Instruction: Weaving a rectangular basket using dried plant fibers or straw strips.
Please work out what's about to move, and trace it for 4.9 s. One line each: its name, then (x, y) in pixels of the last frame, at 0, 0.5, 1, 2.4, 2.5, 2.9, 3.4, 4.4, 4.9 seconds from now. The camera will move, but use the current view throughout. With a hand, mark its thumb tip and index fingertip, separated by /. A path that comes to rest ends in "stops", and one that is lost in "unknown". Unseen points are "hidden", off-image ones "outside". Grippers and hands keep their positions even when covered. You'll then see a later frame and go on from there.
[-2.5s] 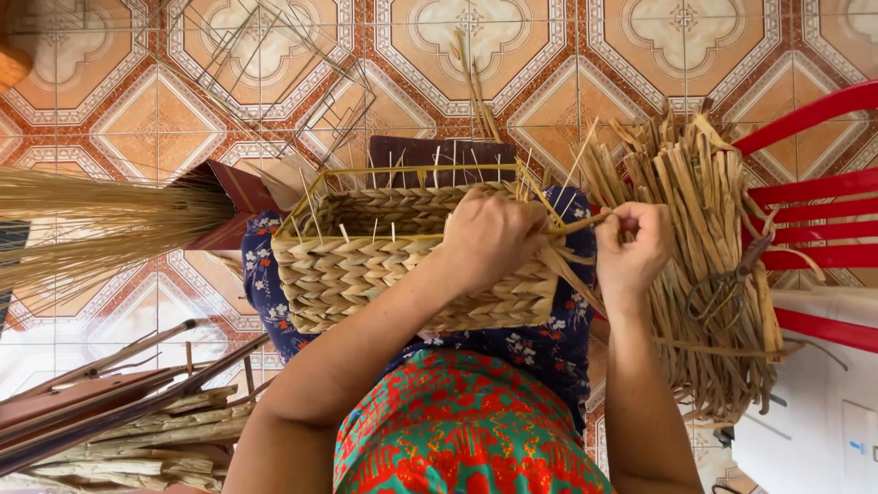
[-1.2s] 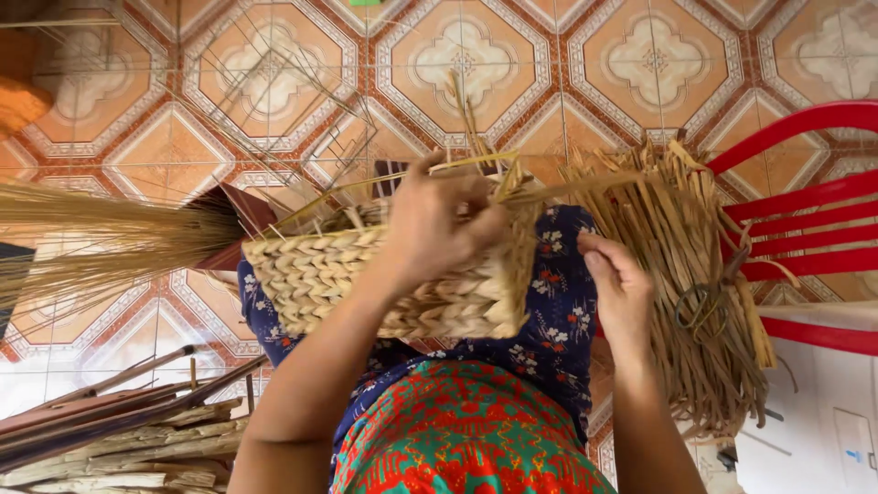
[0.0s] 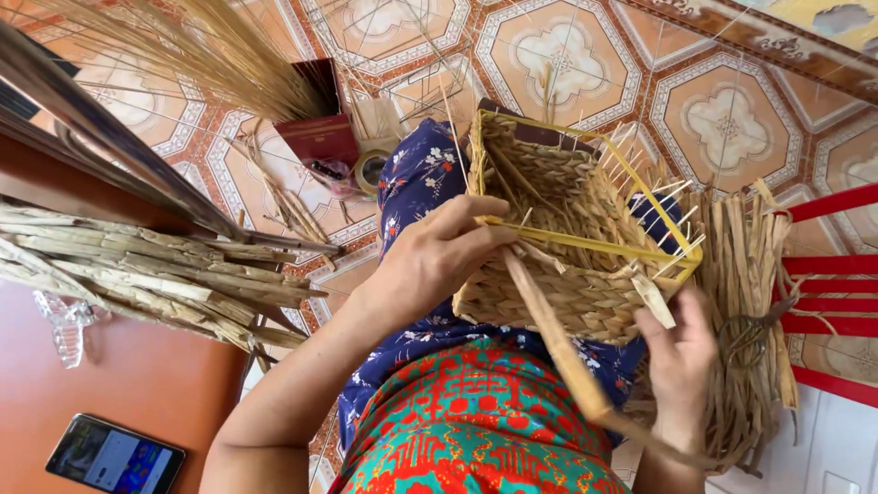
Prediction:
long tan fiber strip: (556, 336) (590, 298) (567, 257) (598, 300) (599, 301) (599, 297) (602, 293) (564, 273) hidden
left hand: (489, 253)/(508, 228) (496, 253)/(495, 234) (512, 258)/(528, 237) (546, 247)/(540, 237) (549, 242)/(543, 234) (542, 238)/(542, 228) (543, 246)/(544, 224) (539, 247)/(534, 234) (533, 245)/(530, 235)
right hand: (649, 311)/(671, 279) (520, 244)/(520, 219) (561, 273)/(582, 246) (564, 234)/(573, 209) (575, 221)/(566, 201) (559, 235)/(539, 233) (578, 239)/(569, 234) (563, 245)/(575, 240) (549, 248)/(561, 239)

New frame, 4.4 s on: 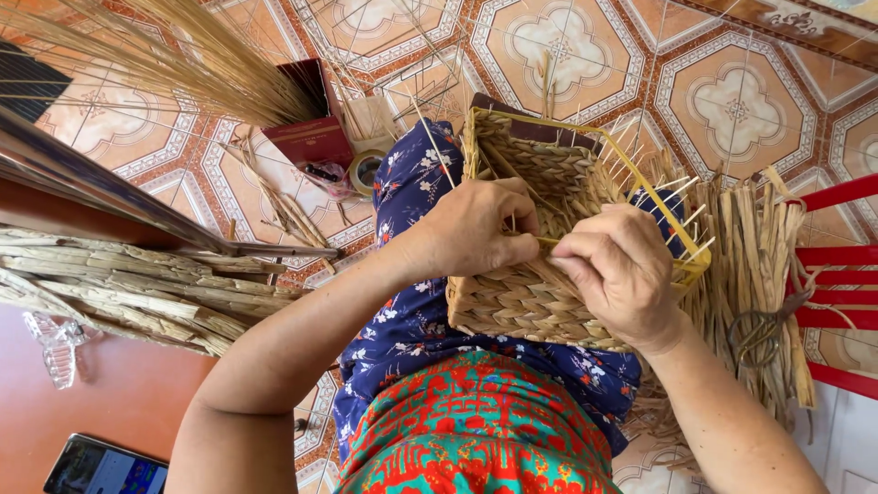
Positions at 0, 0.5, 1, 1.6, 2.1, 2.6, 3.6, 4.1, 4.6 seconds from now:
rectangular woven basket: (565, 231) (561, 230) (556, 230) (565, 228) (562, 227) (560, 230) (551, 240) (555, 235) (547, 229)
long tan fiber strip: (556, 279) hidden hidden hidden hidden hidden (527, 191) (523, 110) (544, 156)
left hand: (530, 251)/(525, 237) (523, 249)/(521, 238) (510, 205)/(529, 225) (532, 239)/(549, 236) (534, 242)/(547, 241) (526, 242)/(548, 244) (503, 273)/(521, 240) (518, 253)/(520, 233) (518, 257)/(517, 231)
right hand: (554, 250)/(566, 246) (540, 253)/(551, 245) (547, 272)/(531, 249) (539, 285)/(543, 244) (544, 268)/(548, 246) (565, 254)/(574, 223) (531, 211)/(516, 135) (489, 18)/outside unknown

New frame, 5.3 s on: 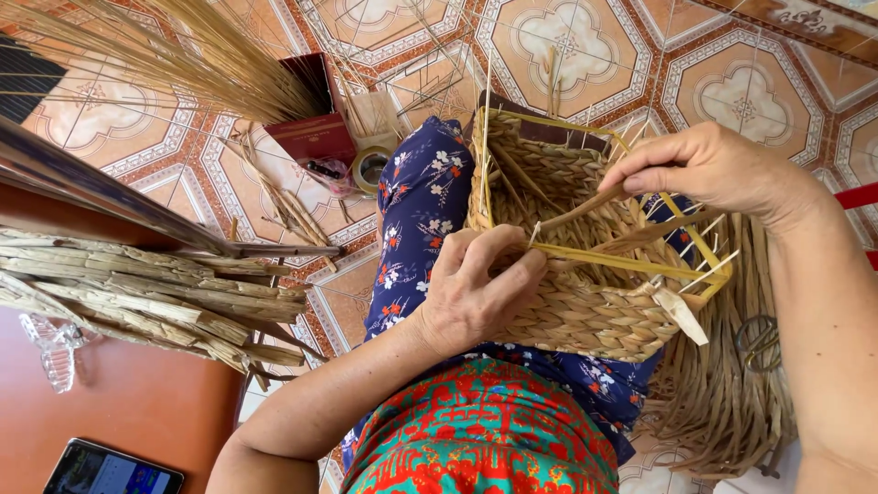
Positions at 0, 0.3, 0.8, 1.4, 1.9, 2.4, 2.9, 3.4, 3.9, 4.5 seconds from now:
rectangular woven basket: (583, 240) (584, 241) (581, 242) (582, 241) (583, 243) (579, 246) (566, 241) (571, 245) (576, 248) (570, 255)
long tan fiber strip: (583, 210) (587, 220) (625, 245) (627, 246) (634, 249) (621, 261) (327, 277) (306, 376) (320, 321) (387, 97)
left hand: (532, 271)/(542, 254) (532, 274)/(544, 258) (531, 278)/(545, 262) (538, 275)/(538, 258) (547, 269)/(542, 254) (540, 303)/(522, 287) (389, 349)/(355, 232) (512, 289)/(518, 269) (529, 310)/(546, 268) (657, 249)/(660, 229)
right hand: (629, 191)/(605, 187) (623, 197)/(601, 195) (579, 238)/(555, 239) (544, 245)/(538, 242) (547, 243)/(537, 245) (565, 257)/(544, 249) (586, 232)/(575, 205) (555, 275)/(575, 203) (539, 279)/(552, 220) (546, 269)/(563, 244)

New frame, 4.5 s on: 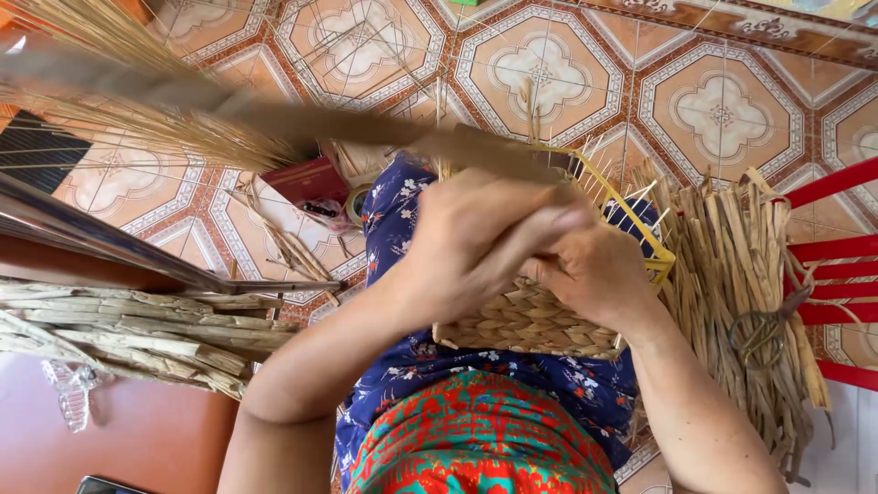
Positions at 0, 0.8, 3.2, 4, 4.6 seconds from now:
rectangular woven basket: (546, 254) (537, 253) (549, 247) (522, 240) (522, 236)
metal scissors: (766, 329) (766, 329) (697, 278) (523, 249) (484, 361)
long tan fiber strip: (343, 126) (568, 222) stops
left hand: (576, 227)/(580, 210) (529, 241)/(517, 244) unknown
right hand: (516, 267)/(532, 243) (581, 227)/(589, 210) (687, 332)/(716, 256) (560, 311)/(557, 239) (515, 350)/(507, 300)

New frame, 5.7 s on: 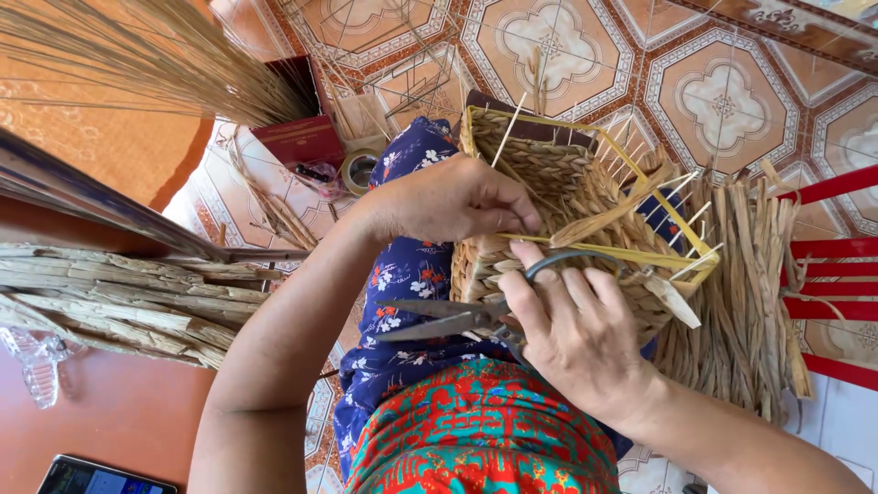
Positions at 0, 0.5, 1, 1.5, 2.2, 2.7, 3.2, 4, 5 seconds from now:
rectangular woven basket: (569, 231) (589, 245) (590, 246) (584, 249) (578, 237) (579, 226) (575, 219) stops
metal scissors: (491, 318) (518, 315) (526, 333) (713, 367) (692, 340) (686, 343) (794, 334) hidden hidden
long tan fiber strip: (606, 217) (606, 217) (606, 217) (606, 217) (508, 185) (482, 202) (530, 175) stops
left hand: (518, 227)/(537, 221) (518, 230)/(532, 227) (513, 245)/(520, 244) (514, 167)/(512, 161) (516, 142)/(514, 113) (474, 191)/(473, 169) (625, 146)/(656, 124) (536, 276)/(554, 262) (506, 274)/(518, 258)
right hand: (532, 296)/(514, 268) (540, 293)/(525, 264) (531, 317)/(532, 296) (643, 342)/(684, 324) (636, 317)/(671, 309) (627, 320)/(663, 312) (723, 322)/(749, 315) (771, 297)/(787, 288) (832, 241)/(832, 236)

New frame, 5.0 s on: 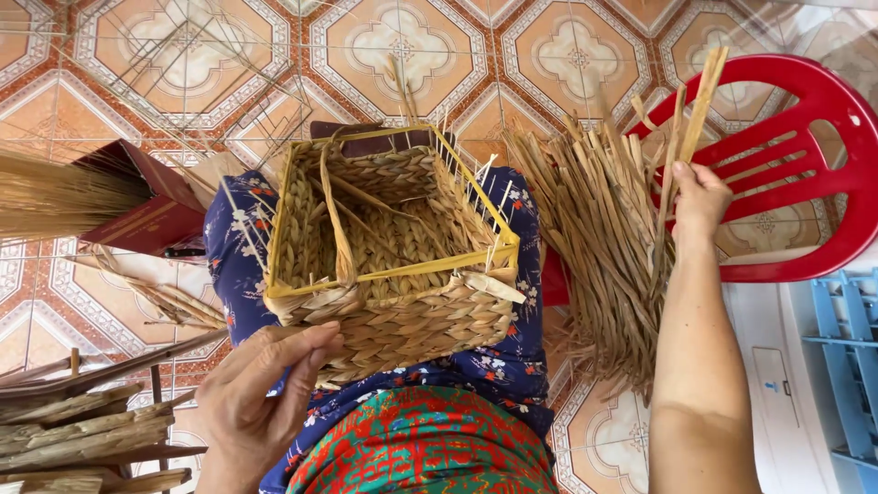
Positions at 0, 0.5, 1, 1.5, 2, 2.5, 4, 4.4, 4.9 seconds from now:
rectangular woven basket: (391, 254) (391, 254) (399, 261) (380, 274) (389, 267) (375, 266) (390, 266) stops
pale flat fiber strip: (693, 130) (669, 209) (636, 315) (545, 317) (439, 264) (490, 291) (574, 354) stops
left hand: (320, 343)/(323, 324) (328, 342)/(336, 323) (481, 332)/(504, 276) (440, 342)/(443, 330) (415, 314)/(435, 251) (401, 311)/(383, 317) (475, 316)/(490, 297) (466, 309)/(471, 287) (476, 307)/(474, 285)

